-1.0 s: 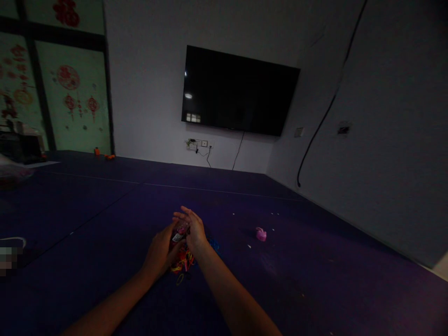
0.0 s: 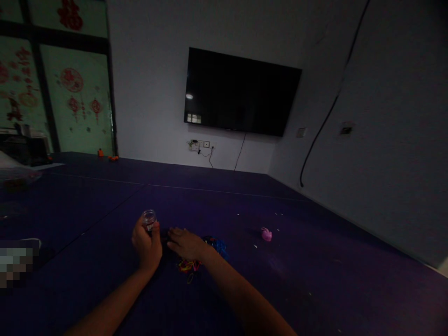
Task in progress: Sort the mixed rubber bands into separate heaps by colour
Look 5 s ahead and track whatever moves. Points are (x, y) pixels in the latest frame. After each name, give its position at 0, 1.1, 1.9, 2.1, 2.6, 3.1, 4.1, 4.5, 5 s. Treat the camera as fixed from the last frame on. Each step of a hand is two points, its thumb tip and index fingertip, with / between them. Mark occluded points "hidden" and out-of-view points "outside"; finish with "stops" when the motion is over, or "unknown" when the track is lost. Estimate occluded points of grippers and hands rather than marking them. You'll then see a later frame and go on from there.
small clear jar: (149, 221) hidden (186, 235) (187, 236) stops
bunch of multicoloured rubber bands: (190, 261) (195, 252) (196, 244) (200, 237) (199, 235) (197, 236) (195, 240) (195, 242) (192, 253)
right hand: (168, 245)/(168, 238) (206, 241)/(212, 230) (200, 231)/(194, 231) (204, 219)/(201, 223) (202, 219)/(201, 218) (202, 217)/(196, 222) unknown

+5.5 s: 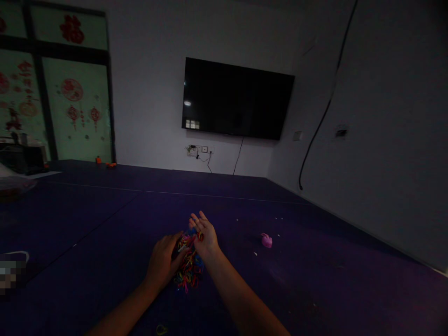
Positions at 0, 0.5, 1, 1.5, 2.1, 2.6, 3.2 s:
small clear jar: (182, 246) (181, 246) (179, 245) (177, 245) (169, 235) (153, 229) (154, 231)
left hand: (187, 248)/(184, 235) (186, 247)/(184, 233) (185, 246)/(183, 234) (184, 247)/(181, 233) (175, 238)/(170, 227) (161, 230)/(154, 226) (162, 229)/(157, 226)
right hand: (198, 221)/(200, 213) (190, 225)/(198, 209) (192, 222)/(192, 206) (184, 232)/(178, 209) (190, 220)/(188, 211) (172, 283)/(172, 252) (165, 288)/(179, 245)

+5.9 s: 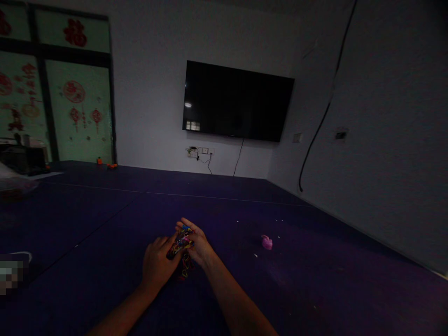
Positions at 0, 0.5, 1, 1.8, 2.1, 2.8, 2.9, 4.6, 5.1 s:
small clear jar: (176, 248) (180, 248) (180, 249) (177, 249) (175, 248) (174, 243) (171, 238) hidden hidden
bunch of multicoloured rubber bands: (185, 240) (186, 246) (188, 247) (187, 244) (185, 252) (185, 269) (185, 269) (181, 285) (177, 259)
left hand: (180, 248)/(178, 237) (181, 249)/(182, 240) (177, 252)/(181, 240) (181, 249)/(182, 237) (180, 248)/(180, 235) (180, 243)/(177, 232) (175, 240)/(172, 229) unknown
right hand: (183, 238)/(182, 221) (185, 240)/(179, 232) (188, 231)/(180, 232) (191, 229)/(185, 223) (187, 236)/(189, 216) (190, 221)/(184, 217) (188, 220)/(181, 220) (150, 261)/(159, 259) (152, 310)/(152, 278)

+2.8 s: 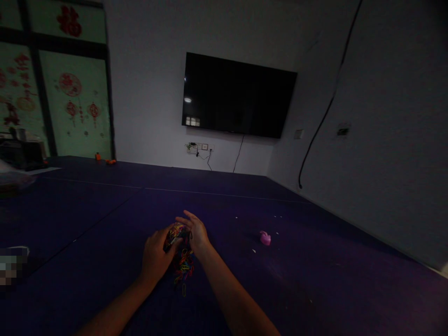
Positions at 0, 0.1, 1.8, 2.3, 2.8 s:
small clear jar: (172, 238) (169, 233) hidden hidden (143, 222)
bunch of multicoloured rubber bands: (184, 263) (184, 263) (179, 279) (175, 254) (166, 253)
right hand: (189, 217)/(183, 213) (187, 215)/(179, 216) (149, 256)/(158, 253) (150, 303)/(151, 272) (155, 273)/(157, 248)

